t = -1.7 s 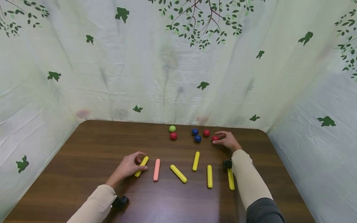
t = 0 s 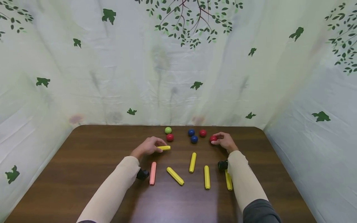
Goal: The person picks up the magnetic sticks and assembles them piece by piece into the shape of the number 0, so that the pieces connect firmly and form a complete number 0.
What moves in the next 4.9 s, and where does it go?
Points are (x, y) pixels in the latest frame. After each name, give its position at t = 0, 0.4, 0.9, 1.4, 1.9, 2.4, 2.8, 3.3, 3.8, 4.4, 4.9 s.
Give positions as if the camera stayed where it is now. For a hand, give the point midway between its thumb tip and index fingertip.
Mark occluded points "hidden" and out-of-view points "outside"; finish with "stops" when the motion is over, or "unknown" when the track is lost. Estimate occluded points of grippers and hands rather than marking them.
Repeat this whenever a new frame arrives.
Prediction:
yellow magnetic stick: (162, 148) (171, 147) (173, 146) (173, 146) (173, 146) (173, 146) (173, 146) (173, 146) (173, 147) stops
red magnetic ball: (213, 139) (213, 139) (214, 139) (214, 139) (200, 141) (187, 146) stops
left hand: (159, 149) (167, 147) (170, 146) (170, 145) (170, 146) (170, 145) (170, 146) (170, 146) (170, 147) (166, 148) (163, 145)
right hand: (207, 138) (207, 139) (208, 139) (208, 138) (193, 142) (180, 147) stops

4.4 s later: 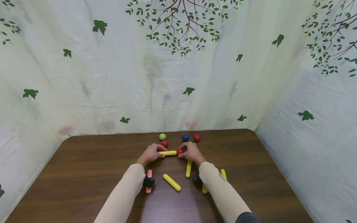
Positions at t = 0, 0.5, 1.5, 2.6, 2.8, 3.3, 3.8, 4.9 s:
red magnetic ball: (165, 144) (165, 144) (164, 145) (152, 153) stops
left hand: (161, 154) (158, 152) (160, 144) (149, 153) (150, 153) (151, 154) (151, 154) (144, 161)

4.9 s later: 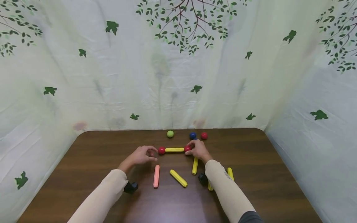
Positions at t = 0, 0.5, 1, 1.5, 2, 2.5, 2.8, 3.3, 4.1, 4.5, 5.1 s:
pink magnetic stick: (156, 176) (156, 176) (156, 176) (156, 171) (157, 163) stops
left hand: (152, 157) (152, 169) (154, 171) (152, 166) (153, 159) (153, 159) (154, 160) (154, 161) (154, 142) (164, 133) (168, 136)

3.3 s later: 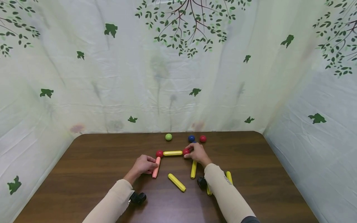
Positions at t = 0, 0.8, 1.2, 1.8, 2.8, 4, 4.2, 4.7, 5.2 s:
green magnetic ball: (168, 137) (168, 137) (168, 137) (169, 138) (156, 151) (150, 180) stops
left hand: (152, 164) (153, 145) (162, 136) (166, 138) (153, 152) (147, 181) stops

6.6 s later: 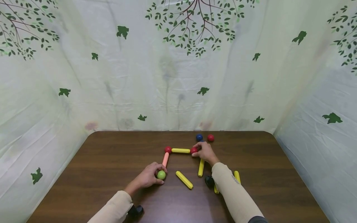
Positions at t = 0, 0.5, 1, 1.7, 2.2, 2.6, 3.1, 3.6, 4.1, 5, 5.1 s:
yellow magnetic stick: (184, 180) (184, 180) (184, 180) (184, 180) (184, 180) (184, 180) (184, 180) (182, 181) (168, 193) (162, 194) (162, 194)
right hand: (187, 151) (187, 151) (187, 151) (187, 151) (187, 150) (185, 155) (173, 175) (173, 178) (162, 190) (157, 189) (157, 189)

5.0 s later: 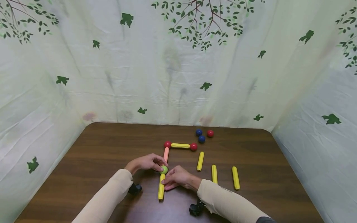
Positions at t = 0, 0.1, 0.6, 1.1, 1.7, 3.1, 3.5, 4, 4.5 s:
blue magnetic ball: (202, 139) (202, 139) (202, 139) (202, 139) (201, 140) (194, 154) (172, 180) (157, 203) (160, 206)
right hand: (157, 182) (157, 182) (162, 179) (184, 151) (197, 138) (188, 155) (166, 181) (151, 203) (154, 208)

